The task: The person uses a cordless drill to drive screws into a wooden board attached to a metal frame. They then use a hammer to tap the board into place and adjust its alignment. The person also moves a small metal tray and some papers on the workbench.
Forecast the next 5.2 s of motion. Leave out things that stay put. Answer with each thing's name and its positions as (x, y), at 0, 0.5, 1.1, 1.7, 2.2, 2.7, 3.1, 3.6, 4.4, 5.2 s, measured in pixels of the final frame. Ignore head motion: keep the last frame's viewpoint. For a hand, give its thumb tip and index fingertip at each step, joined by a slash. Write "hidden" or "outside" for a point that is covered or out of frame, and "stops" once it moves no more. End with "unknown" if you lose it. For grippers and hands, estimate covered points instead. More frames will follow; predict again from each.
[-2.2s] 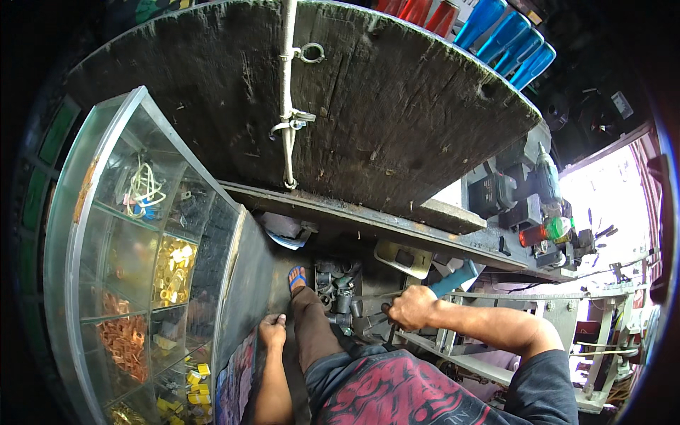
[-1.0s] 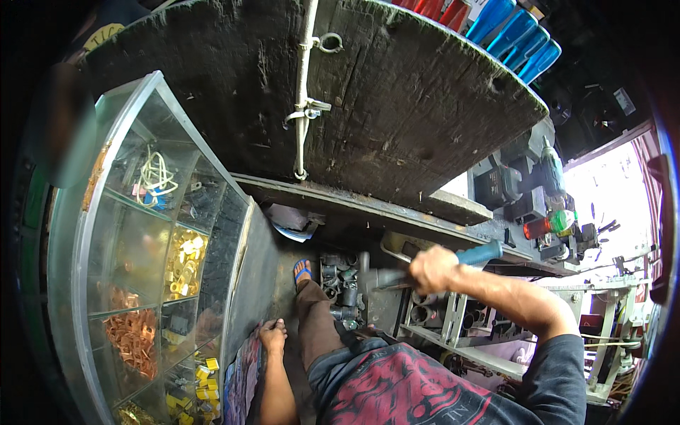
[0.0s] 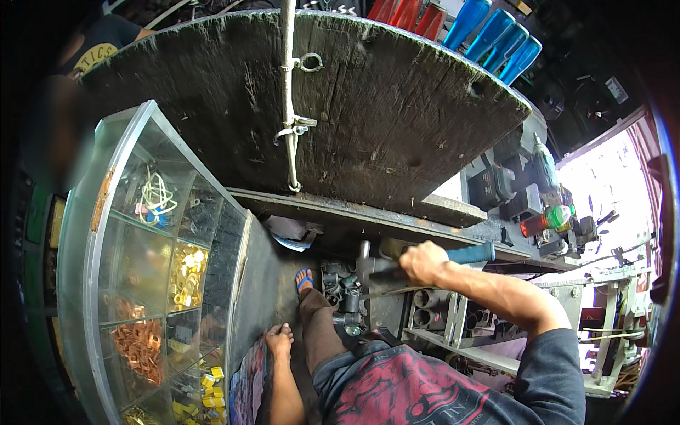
claw hammer with blue handle: (425, 261) (426, 282) (423, 275) (422, 263) (420, 274) (420, 273) (414, 279) (417, 248) (406, 276) (465, 172)
right hand: (410, 288)/(414, 278) (420, 295)/(420, 282) (412, 291)/(415, 280) (405, 288)/(413, 277) (403, 289)/(410, 278) (403, 287)/(411, 278) (401, 292)/(406, 281) (397, 269)/(405, 259) (386, 284)/(391, 272) (484, 203)/(488, 184)

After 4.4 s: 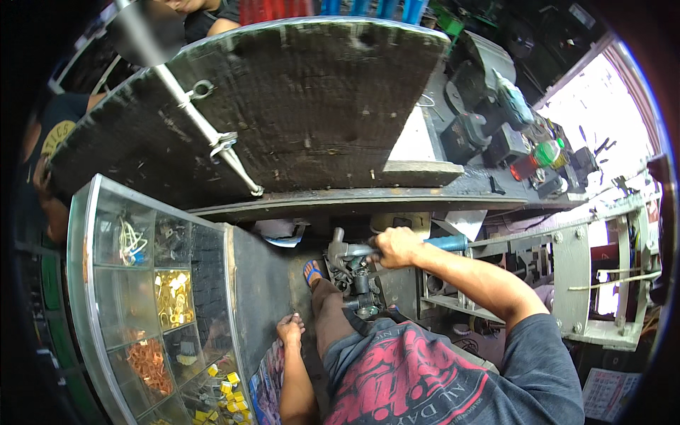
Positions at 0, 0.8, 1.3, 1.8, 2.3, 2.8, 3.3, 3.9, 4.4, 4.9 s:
claw hammer with blue handle: (398, 248) (434, 129) (407, 135) (420, 138) (420, 138) (420, 138) hidden hidden hidden hidden
left hand: (296, 313)/(297, 314) (293, 312)/(294, 316) (288, 334)/(289, 337) (306, 320)/(304, 323) (316, 320)/(314, 322) (282, 403)/(284, 407) (278, 407)/(280, 410) (286, 403)/(285, 402) (352, 319)/(348, 323) (400, 225)/(402, 228)
right hand: (374, 262)/(378, 248) (456, 156)/(457, 135) (431, 156)/(434, 137) (425, 346)/(429, 343) (407, 348)/(409, 345) (410, 285)/(421, 283) (426, 245)/(433, 248) (429, 252)/(430, 250) stops

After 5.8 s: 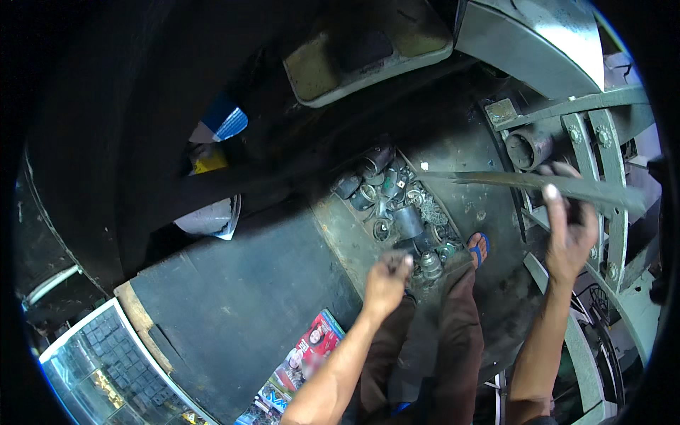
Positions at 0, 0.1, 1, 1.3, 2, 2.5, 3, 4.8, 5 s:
long flat metal bar: (526, 182) (529, 187) (484, 146) (438, 86) hidden hidden hidden hidden hidden
stack of white and blue papers: (210, 218) (210, 218) (210, 218) (210, 218) (210, 218) (210, 218) (217, 198) (179, 226) (179, 226)
left hand: (410, 256)/(408, 260) (406, 276)/(401, 275) (384, 351)/(375, 335) unknown
right hand: (549, 187)/(558, 164) (560, 204)/(568, 180) (629, 295)/(624, 269) (593, 142)/(580, 130) (430, 7)/outside (468, 338)/(483, 323) (454, 347)/(467, 337) stops

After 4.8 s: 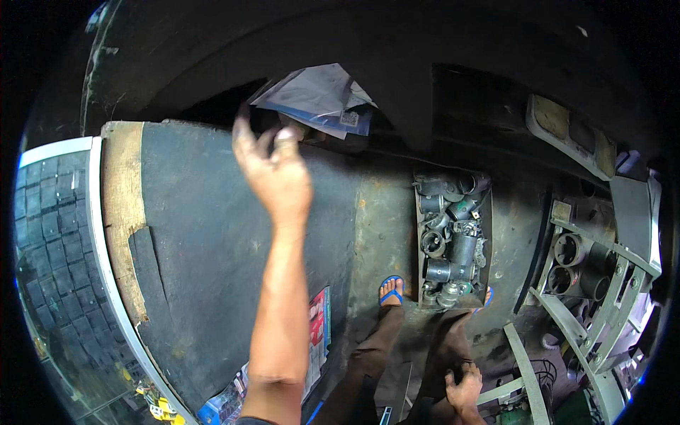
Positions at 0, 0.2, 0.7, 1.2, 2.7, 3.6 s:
stained cardboard piece: (292, 130) (292, 130) (298, 128) (280, 107) (273, 91) (297, 201)
left hand: (292, 128)/(261, 111) (290, 148)/(279, 138) (316, 125)/(311, 120) (314, 122)/(298, 99) (304, 96)/(279, 85) (313, 255)/(284, 248)

